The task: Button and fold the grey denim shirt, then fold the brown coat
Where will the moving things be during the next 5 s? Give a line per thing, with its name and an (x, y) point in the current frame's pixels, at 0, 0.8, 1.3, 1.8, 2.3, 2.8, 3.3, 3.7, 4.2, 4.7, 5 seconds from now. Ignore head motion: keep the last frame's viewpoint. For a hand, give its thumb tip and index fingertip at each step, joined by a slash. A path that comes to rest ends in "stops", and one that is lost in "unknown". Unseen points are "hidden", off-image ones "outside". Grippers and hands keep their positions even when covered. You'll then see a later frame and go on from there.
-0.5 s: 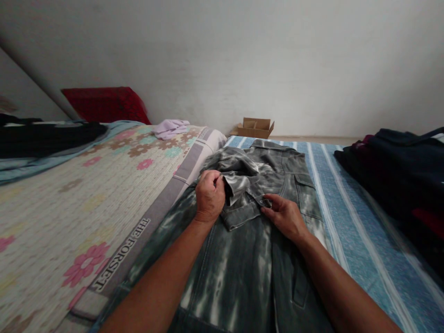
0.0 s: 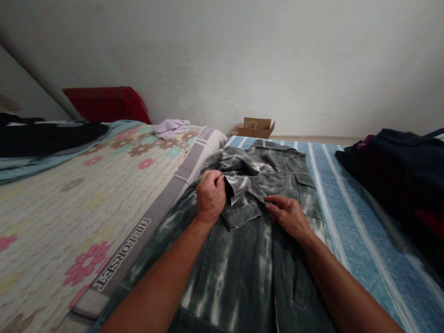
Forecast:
left hand: (221, 176)/(224, 179) (231, 180)/(233, 184) (231, 179)/(232, 184) (230, 179)/(232, 184) (232, 180)/(234, 185) (240, 185)/(245, 189) (244, 189)/(245, 192) (250, 193)/(247, 198) (258, 204)/(252, 199) (255, 201)/(249, 194) (255, 201)/(249, 195)
right hand: (264, 205)/(263, 202) (263, 207)/(262, 206) (262, 207)/(261, 208) (263, 207)/(261, 209) (264, 204)/(269, 209) (254, 213)/(251, 197) (256, 207)/(255, 189) (255, 207)/(253, 190) (253, 209)/(251, 195) (255, 206)/(252, 194) (255, 204)/(253, 196)

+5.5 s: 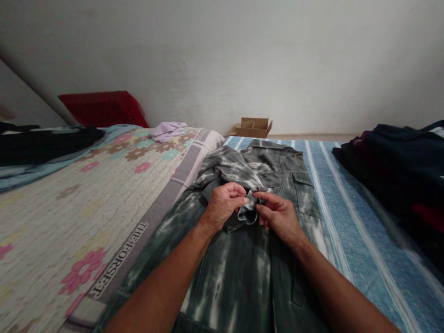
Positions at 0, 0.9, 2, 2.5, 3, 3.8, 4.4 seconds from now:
grey tie-dye denim shirt: (246, 232) (246, 232) (245, 232) (244, 233) (244, 229) (246, 222) (245, 221)
left hand: (251, 201)/(245, 196) (251, 201)/(246, 198) (250, 192)/(248, 204) (242, 189)/(241, 189) unknown
right hand: (253, 206)/(251, 197) (264, 195)/(265, 194) (263, 214)/(260, 187) (252, 229)/(241, 200) (270, 197)/(270, 194) (265, 201)/(261, 205) (265, 201)/(262, 206)

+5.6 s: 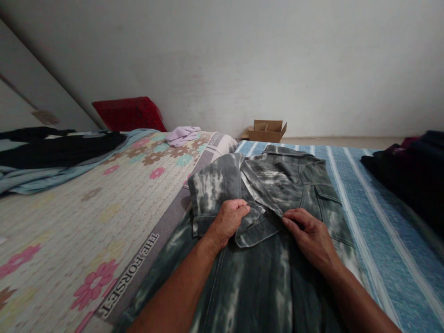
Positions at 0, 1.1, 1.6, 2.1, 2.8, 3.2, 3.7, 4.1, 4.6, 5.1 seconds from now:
left hand: (252, 209)/(250, 216) (254, 211)/(253, 216) (255, 211)/(252, 219) (257, 214)/(257, 219) (266, 229)/(265, 235) (261, 228)/(264, 227) (259, 224)/(272, 215) (261, 222)/(275, 217) (260, 221)/(274, 216) (259, 217)/(270, 212)
right hand: (284, 219)/(281, 223) (284, 219)/(281, 223) (284, 220)/(280, 222) (284, 221)/(281, 222) (271, 225)/(262, 223) (269, 229)/(272, 227) (271, 233)/(273, 221) (270, 235)/(272, 222) (269, 235)/(269, 221) (268, 231)/(271, 222)

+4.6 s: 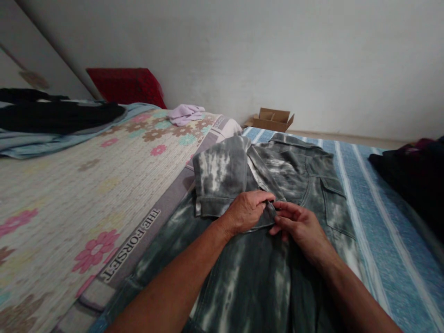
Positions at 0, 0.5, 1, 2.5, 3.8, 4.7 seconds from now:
right hand: (272, 219)/(272, 207) (271, 215)/(273, 208) (273, 217)/(276, 207) (271, 217)/(270, 216) (267, 215)/(267, 218) (266, 214)/(266, 218)

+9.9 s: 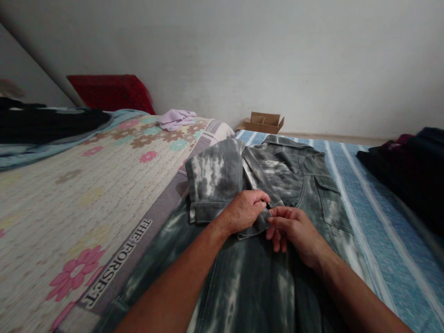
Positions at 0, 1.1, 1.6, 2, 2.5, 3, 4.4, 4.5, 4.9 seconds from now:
grey tie-dye denim shirt: (254, 230) (256, 230) (256, 229) (256, 229) (257, 229) (260, 230) (266, 228) stops
right hand: (265, 221)/(268, 225) (262, 219)/(268, 223) (263, 219)/(266, 219) (263, 219)/(266, 220) (262, 216)/(266, 215) (258, 226)/(261, 211) (281, 203)/(281, 210) stops

